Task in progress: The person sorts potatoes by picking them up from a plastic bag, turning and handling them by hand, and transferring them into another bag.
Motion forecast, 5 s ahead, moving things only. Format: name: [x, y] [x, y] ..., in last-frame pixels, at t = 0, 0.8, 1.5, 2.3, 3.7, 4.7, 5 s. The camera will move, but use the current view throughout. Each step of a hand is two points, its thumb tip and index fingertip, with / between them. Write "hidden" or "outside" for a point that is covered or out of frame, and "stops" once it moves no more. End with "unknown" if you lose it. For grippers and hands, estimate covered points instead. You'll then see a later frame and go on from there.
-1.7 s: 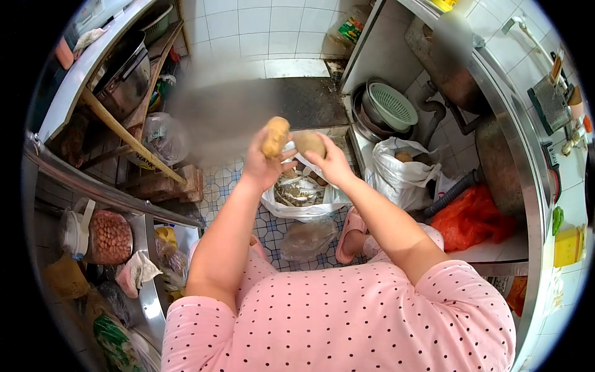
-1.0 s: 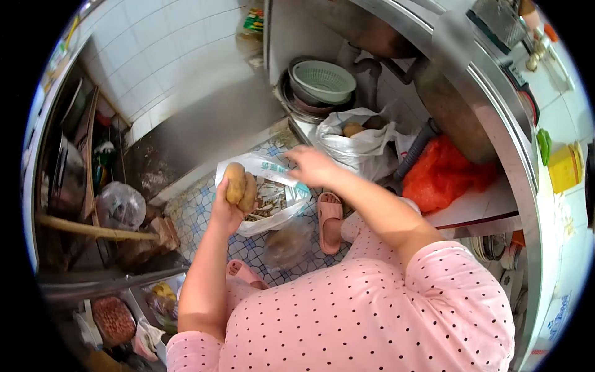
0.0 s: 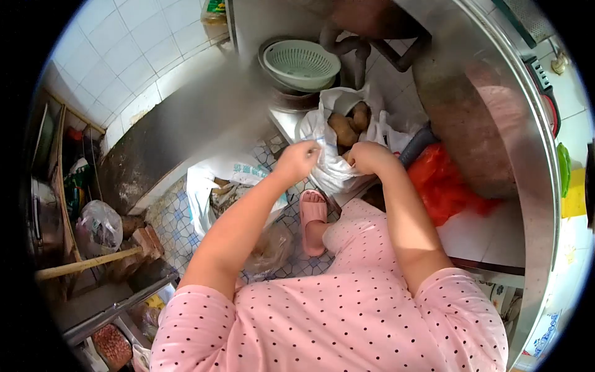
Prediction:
oval brown potato: hidden hidden [219, 194] [206, 211] [217, 183] [336, 120] hidden
left hand: [318, 154]/[318, 150] [223, 190]/[224, 183] [214, 201]/[213, 187] [217, 226]/[195, 198] [175, 195]/[188, 187] [216, 188]/[213, 173] [223, 193]/[220, 181]
right hand: [362, 167]/[353, 168] [274, 207]/[266, 204] [240, 205]/[239, 183] [212, 180]/[203, 185] [228, 167]/[213, 177] [331, 104]/[344, 107] [366, 130]/[375, 131]

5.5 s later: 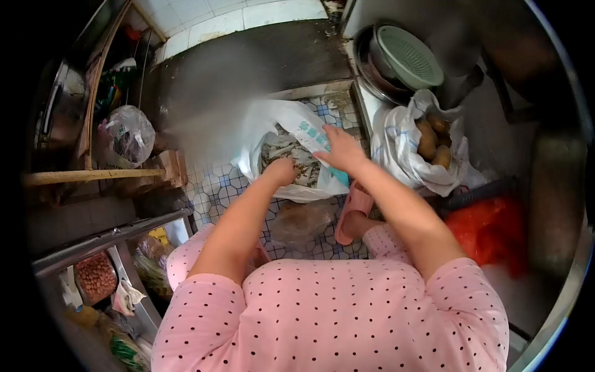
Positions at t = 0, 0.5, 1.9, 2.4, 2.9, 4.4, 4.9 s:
large sprouted potato: hidden hidden [277, 145] [267, 162] [257, 190] [251, 160] [254, 161]
small round potato: hidden hidden [300, 124] [299, 129] [258, 150] [273, 171] hidden
left hand: [297, 174]/[294, 165] [316, 138]/[322, 116] [293, 164]/[279, 124] [279, 163]/[270, 129] [262, 183]/[249, 144] [234, 148]/[265, 138] [237, 148]/[269, 139]
right hand: [322, 150]/[328, 124] [328, 129]/[334, 112] [293, 125]/[292, 109] [322, 111]/[306, 101] [252, 129]/[255, 126] [260, 143]/[256, 119] [269, 126]/[263, 122]

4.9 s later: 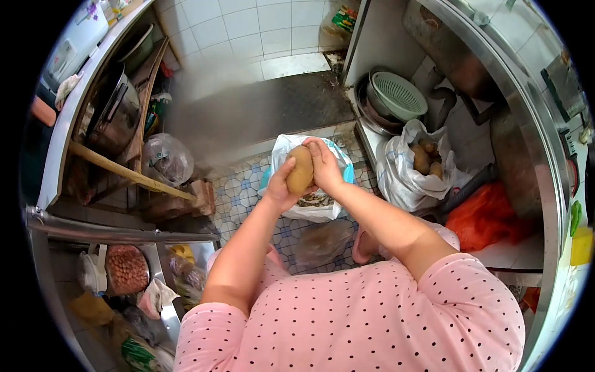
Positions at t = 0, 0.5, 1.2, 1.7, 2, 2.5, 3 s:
large sprouted potato: [298, 169] [300, 171] [301, 167] [317, 155] [305, 162] [305, 167] [301, 162]
small round potato: hidden hidden [319, 183] [292, 160] hidden hidden hidden
left hand: [290, 157]/[308, 155] [293, 163]/[308, 157] [280, 150]/[316, 160] [299, 158]/[300, 154] [317, 183]/[311, 174] [317, 176]/[304, 162] [306, 164]/[304, 162]
right hand: [309, 144]/[303, 143] [305, 138]/[300, 145] [314, 157]/[303, 150] [318, 147]/[319, 131] [304, 154]/[303, 145] [307, 141]/[304, 146] [322, 147]/[313, 146]

